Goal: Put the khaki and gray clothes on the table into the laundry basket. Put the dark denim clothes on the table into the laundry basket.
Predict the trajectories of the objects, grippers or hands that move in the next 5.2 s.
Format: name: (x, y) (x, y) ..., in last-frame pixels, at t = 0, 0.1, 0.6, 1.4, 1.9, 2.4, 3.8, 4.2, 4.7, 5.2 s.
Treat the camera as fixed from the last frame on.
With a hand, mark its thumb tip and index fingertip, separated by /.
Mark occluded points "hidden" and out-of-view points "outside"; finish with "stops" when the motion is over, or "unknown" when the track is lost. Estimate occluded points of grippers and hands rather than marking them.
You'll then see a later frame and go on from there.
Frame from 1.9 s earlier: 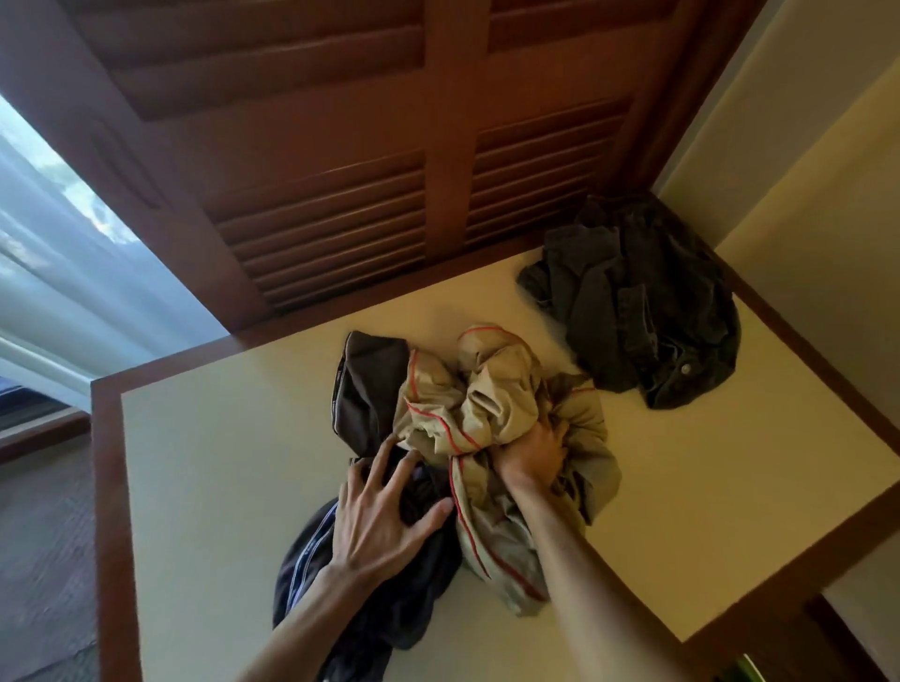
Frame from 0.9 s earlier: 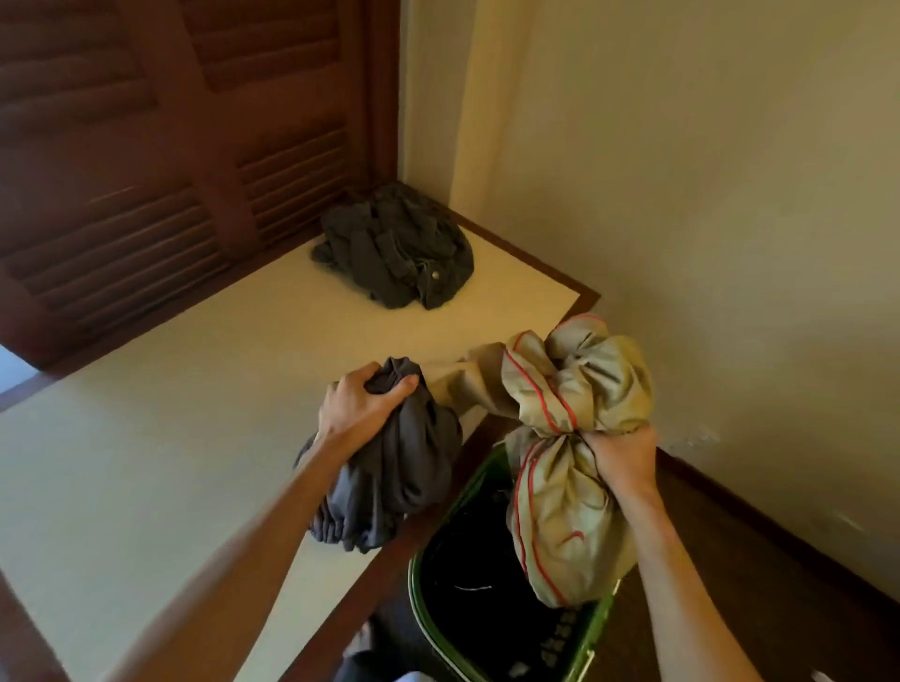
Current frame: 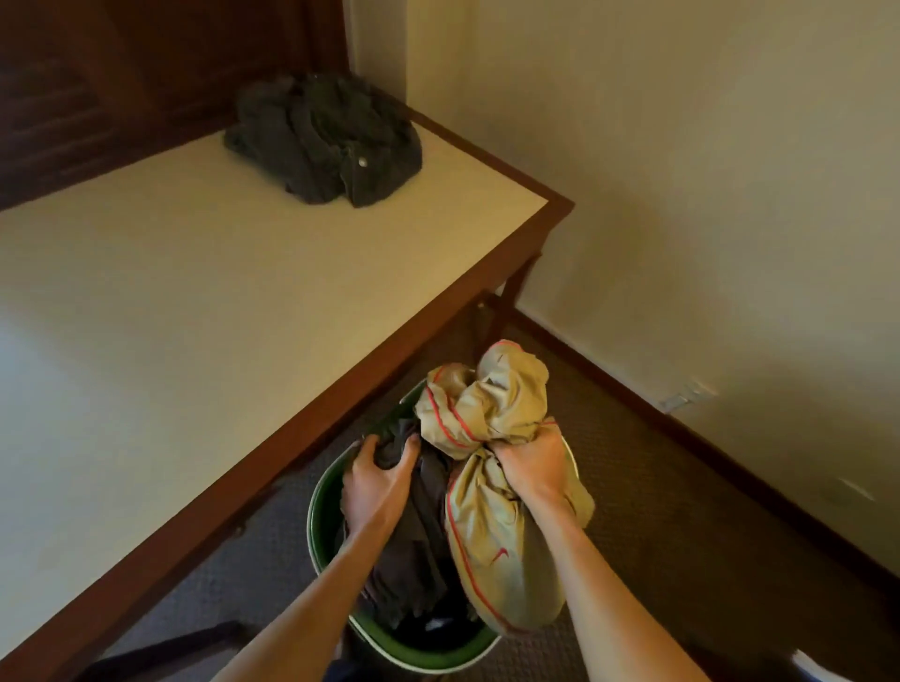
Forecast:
khaki garment with red stripes: (496, 478) (482, 490) (478, 489) (471, 431) stops
dark gray garment with blue stripes: (408, 532) (400, 534) (398, 530) (306, 493) hidden hidden hidden hidden hidden hidden
dark denim jacket: (326, 138) (326, 138) (326, 138) (326, 138) (326, 138) (330, 133) (231, 265) (197, 233) (126, 204) (185, 264)
left hand: (413, 430)/(384, 432) (423, 450)/(395, 447) (432, 459)/(398, 443) (276, 152)/(293, 191) (214, 63)/(227, 105) (308, 111)/(274, 101) (65, 246)/(20, 255) (36, 229)/(29, 246) outside/(24, 91) outside
right hand: (483, 425)/(502, 420) (461, 442)/(483, 438) (453, 456)/(498, 441) (383, 229)/(435, 239) (270, 120)/(349, 129) (329, 102)/(367, 102) (239, 294)/(335, 277) (233, 166)/(255, 157) (63, 41)/(44, 21) (129, 325)/(156, 245)

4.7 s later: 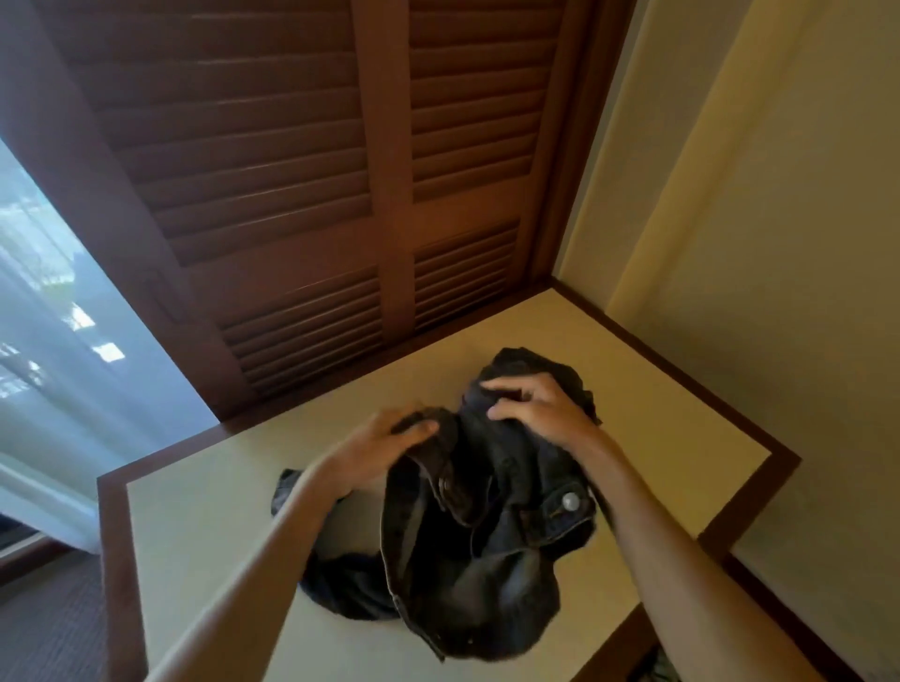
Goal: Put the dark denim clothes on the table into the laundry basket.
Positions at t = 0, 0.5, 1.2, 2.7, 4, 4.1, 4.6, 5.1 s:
dark denim jacket: (471, 506) (454, 502) (464, 498) (453, 539) (457, 536) (454, 532) (448, 522) (462, 526)
left hand: (435, 429)/(439, 433) (373, 511)/(342, 479) (481, 561)/(455, 488) (428, 477)/(397, 452) (476, 503)/(420, 451) (471, 500)/(418, 448) (443, 467)/(383, 459) (464, 481)/(401, 455)
right hand: (485, 412)/(469, 390) (431, 589)/(441, 491) (501, 393)/(536, 394) (473, 475)/(494, 458) (505, 493)/(549, 480) (490, 482)/(541, 483) (469, 480)/(507, 482) (492, 488)/(508, 483)

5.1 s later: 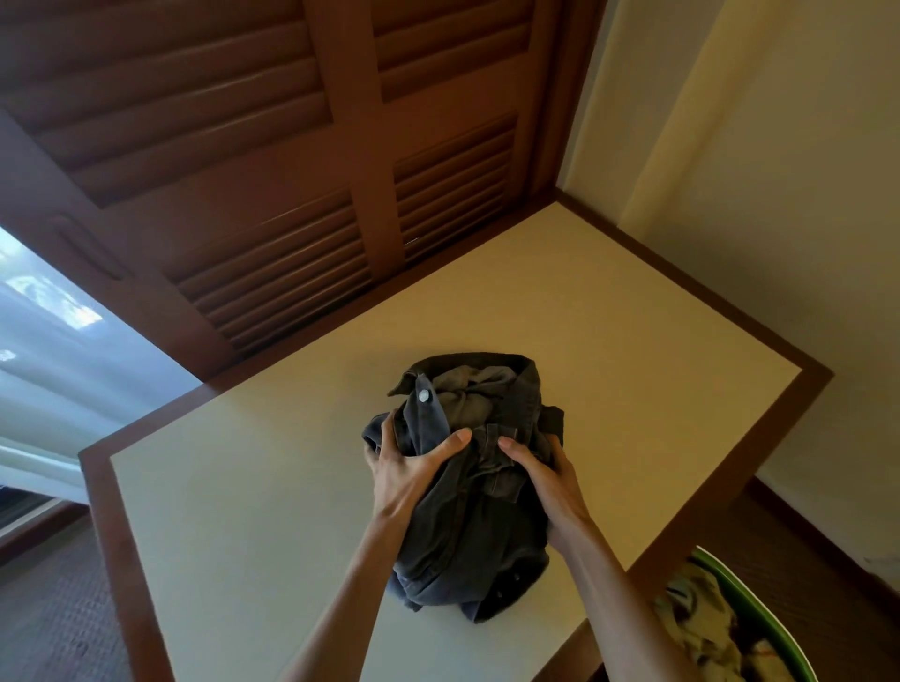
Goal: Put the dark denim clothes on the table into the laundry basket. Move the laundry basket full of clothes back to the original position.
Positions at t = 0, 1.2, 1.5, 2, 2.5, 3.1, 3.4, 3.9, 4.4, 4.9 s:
dark denim jacket: (468, 481) outside outside outside (654, 680) outside stops
green plastic laundry basket: (720, 626) (720, 626) (720, 626) (720, 626) (720, 626) (720, 626) (720, 626) (720, 626) outside outside
left hand: (466, 438)/(396, 409) outside outside/(648, 678) outside/(689, 670) outside/(638, 633) outside/(628, 667) outside outside outside outside
right hand: (498, 440)/(515, 429) outside outside outside/(727, 659) outside/(663, 625) outside/(723, 644) outside/(759, 671) (734, 627)/(736, 593) (691, 564)/(709, 567) (724, 595)/(737, 604)

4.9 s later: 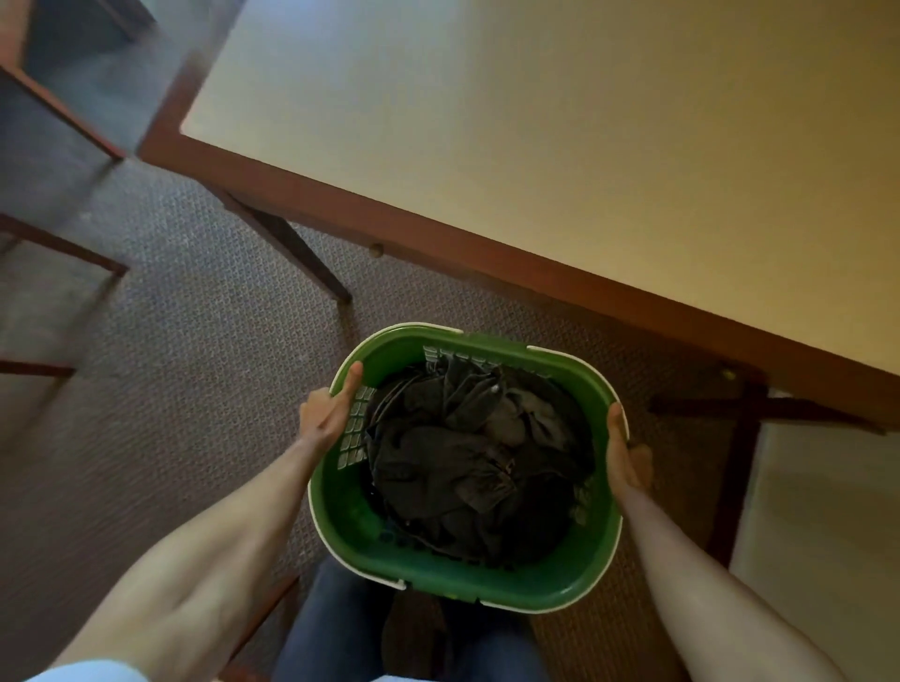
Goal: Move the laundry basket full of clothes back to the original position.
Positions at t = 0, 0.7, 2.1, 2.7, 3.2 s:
green plastic laundry basket: (467, 467) (178, 447) (46, 8) (184, 10) (250, 79)
left hand: (360, 361)/(356, 411) outside outside outside outside
right hand: (616, 409)/(612, 445) (248, 302)/(300, 369) outside outside/(207, 64) (245, 105)/(228, 147)

